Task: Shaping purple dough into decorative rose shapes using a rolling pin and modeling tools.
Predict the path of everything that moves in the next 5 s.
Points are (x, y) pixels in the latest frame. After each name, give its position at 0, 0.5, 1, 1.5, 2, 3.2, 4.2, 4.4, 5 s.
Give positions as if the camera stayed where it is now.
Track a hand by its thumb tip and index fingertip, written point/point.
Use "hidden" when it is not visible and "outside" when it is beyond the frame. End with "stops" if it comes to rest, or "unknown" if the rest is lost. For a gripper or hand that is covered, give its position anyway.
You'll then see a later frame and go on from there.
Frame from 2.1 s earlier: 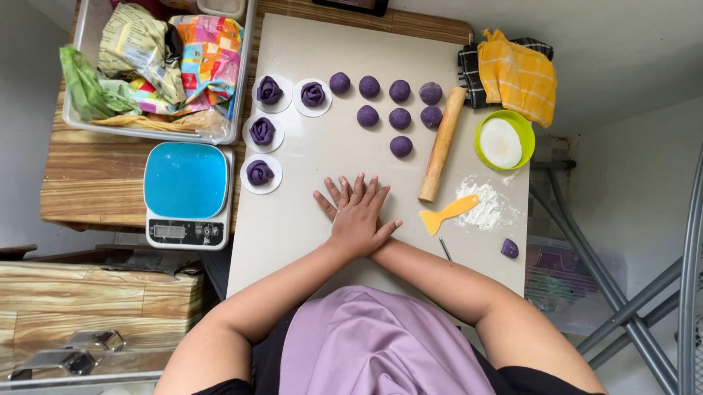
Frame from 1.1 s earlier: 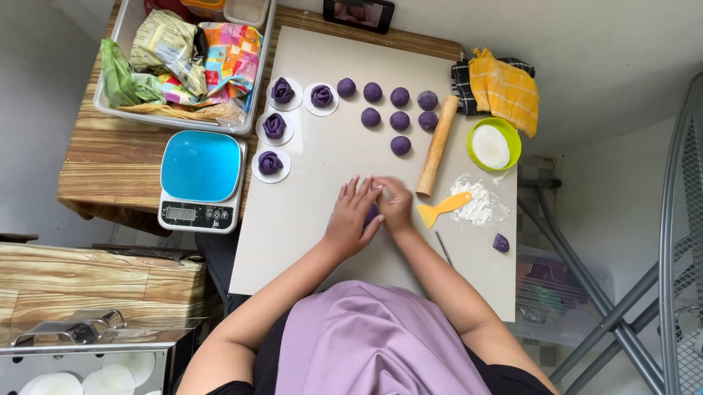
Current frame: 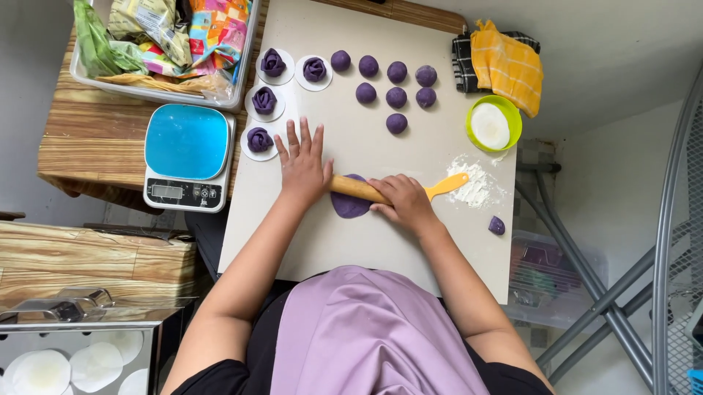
flattened purple dough disc: (350, 196) (350, 196) (350, 196) (350, 196) (350, 196) (350, 196) (348, 203) (343, 212) (340, 202)
wooden rolling pin: (358, 190) (353, 197) (351, 208) (351, 217) (354, 180) (366, 198) (310, 151) (308, 151) (327, 158)
left hand: (331, 162)/(321, 126) (321, 184)/(316, 156) (324, 206)/(316, 181) (324, 227)/(316, 200) (336, 154)/(315, 120) (335, 218)/(326, 199) (298, 197)/(300, 195) (297, 196)/(299, 195) (310, 200)/(303, 191)
right hand: (369, 209)/(369, 182) (368, 192)/(380, 165) (367, 212)/(384, 182) (370, 233)/(387, 202) (371, 157)/(388, 124) (420, 208)/(444, 180) (349, 188)/(353, 185) (350, 208)/(354, 209) (380, 202)/(399, 174)

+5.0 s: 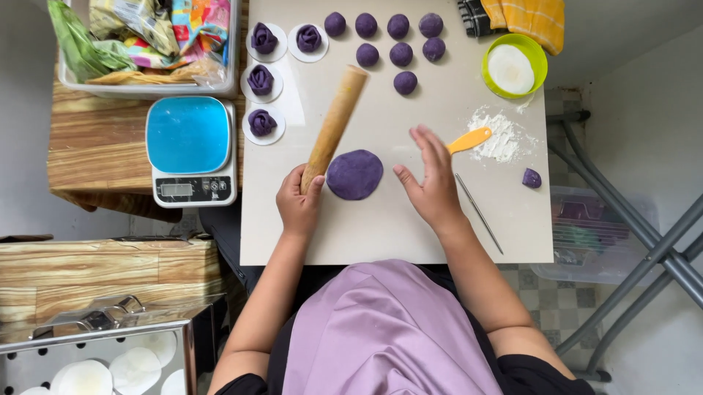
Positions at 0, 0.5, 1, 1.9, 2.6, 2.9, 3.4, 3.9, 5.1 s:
wooden rolling pin: (333, 129) (354, 168) (361, 184) (355, 157) (354, 153) (357, 170) (369, 193) (359, 167) (466, 138)
left hand: (321, 175)/(312, 167) (346, 182)/(323, 157) (352, 217)/(331, 183) (343, 146)/(307, 117) (343, 140)/(304, 106) (354, 183)/(320, 149) (356, 236)/(340, 204) (354, 173)/(321, 140) (346, 176)/(318, 144)
right hand: (397, 164)/(413, 130) (369, 146)/(375, 124) (383, 184)/(383, 156) (366, 129)/(370, 98) (360, 121)/(369, 81) (372, 157)/(376, 121) (388, 217)/(392, 182) (366, 161)/(377, 128) (449, 175)/(453, 158)

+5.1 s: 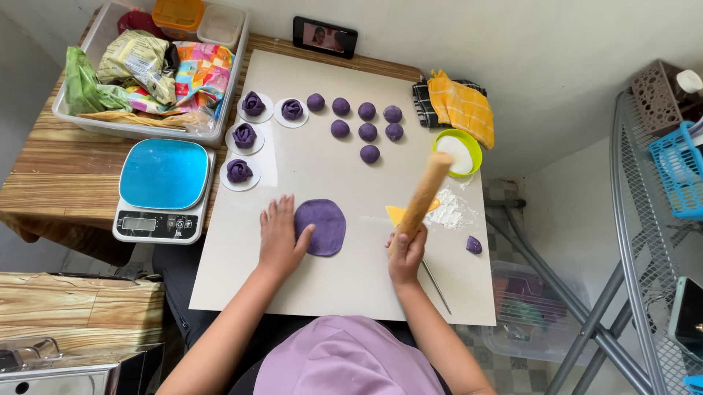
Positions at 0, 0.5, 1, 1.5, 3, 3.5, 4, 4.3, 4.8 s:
flattened purple dough disc: (320, 227) (324, 231) (326, 233) (346, 231) (319, 206) stops
wooden rolling pin: (420, 204) (437, 201) (439, 200) (438, 198) (358, 195) (327, 214) (313, 230) (326, 224) (347, 196)
left hand: (313, 227)/(291, 196) (322, 210)/(320, 208) (324, 215)/(322, 214) (328, 212)/(335, 206) (312, 200)/(286, 171) (315, 207)/(316, 190) (292, 230)/(296, 218) (312, 222)/(307, 196) (334, 163)/(322, 137)
right hand: (405, 234)/(408, 221) (414, 221)/(420, 214) (416, 219)/(422, 213) (416, 218)/(423, 210) (365, 226)/(379, 204) (332, 247)/(355, 214) (327, 280)/(338, 244) (330, 255)/(350, 217) (357, 179)/(376, 155)

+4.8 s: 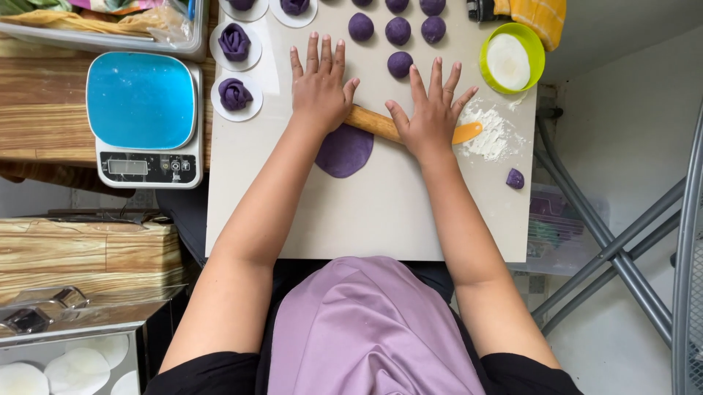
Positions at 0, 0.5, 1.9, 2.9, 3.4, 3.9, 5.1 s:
wooden rolling pin: (373, 123) (367, 133) (313, 130) (351, 153) (362, 137) (458, 80) (435, 71)
yellow plastic scraper: (461, 134) (461, 134) (461, 134) (461, 134) (461, 134) (461, 134) (440, 168)
thin metal stick: (463, 215) (463, 215) (463, 215) (463, 215) hidden hidden (487, 241)
left hand: (357, 79)/(340, 41) (352, 109)/(332, 78) (296, 126)/(270, 92) (309, 91)/(311, 68) (322, 119)/(323, 94) stops
right hand: (388, 102)/(412, 67) (382, 128)/(401, 93) (297, 85)/(300, 31) (360, 165)/(357, 123) (390, 138)/(398, 118) (439, 117)/(466, 91) (428, 173)/(455, 154)

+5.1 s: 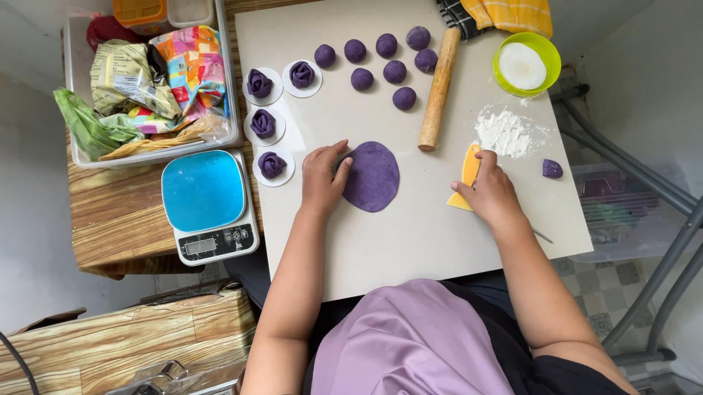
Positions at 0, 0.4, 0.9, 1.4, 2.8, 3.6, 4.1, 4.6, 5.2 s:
yellow plastic scraper: (469, 176) (459, 174) (455, 164) (452, 148) (598, 156) (638, 160) (557, 181) (476, 173) (407, 209)
thin metal stick: (540, 235) (534, 219) (527, 201) (521, 174) (504, 184) stops
tiny purple dough piece: hidden hidden hidden hidden hidden (548, 182) (542, 176) (440, 153) (370, 180)
left hand: (349, 159)/(346, 141) (349, 161)/(346, 142) (349, 162)/(346, 144) (349, 162)/(346, 144) (348, 162)/(348, 144) (346, 164)/(347, 147) (347, 165)/(346, 147) (341, 160)/(339, 143) (362, 175)/(362, 175)
right hand: (459, 183)/(481, 159) (461, 177)/(479, 148) (460, 165)/(466, 141) (455, 153)/(456, 141) (561, 165)/(572, 168) (602, 160)/(606, 157) (545, 184)/(547, 178) (441, 156)/(444, 147) (371, 183)/(373, 175)

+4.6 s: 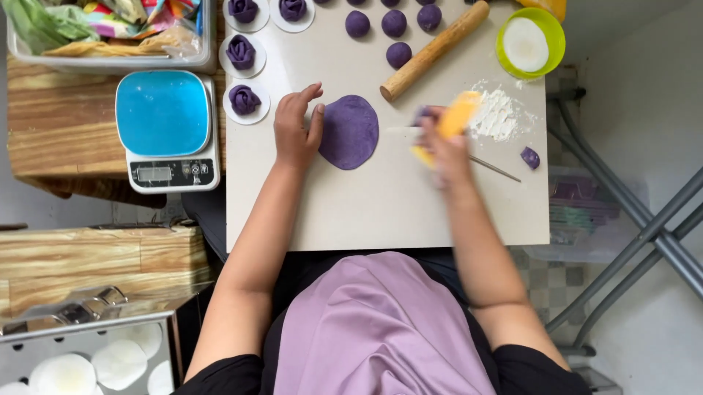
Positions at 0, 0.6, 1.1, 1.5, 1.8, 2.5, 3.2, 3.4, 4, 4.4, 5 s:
yellow plastic scraper: (448, 126) (376, 144) (372, 142) (379, 139) (379, 139) (369, 143) (372, 144) (372, 147) (369, 145) stops
tiny purple dough piece: (423, 115) (345, 130) (342, 131) (347, 128) (346, 127) (338, 132) stops
left hand: (318, 104)/(319, 83) (338, 125)/(338, 125) (336, 123)/(338, 124) (342, 129)/(341, 128) (342, 129)/(340, 126) (334, 133)/(332, 111) (343, 137)/(347, 123) (340, 133)/(346, 124) (337, 131)/(349, 126) (330, 126)/(344, 126) (348, 138)/(351, 126)
right hand: (424, 120)/(428, 112) (345, 134)/(349, 126) (341, 135)/(345, 128) (350, 130)/(355, 120) (350, 129)/(355, 120) (341, 133)/(340, 125) (343, 136)/(348, 137) (345, 134)/(346, 135) (345, 134)/(349, 132) (339, 138)/(344, 134) (343, 135)/(350, 134)

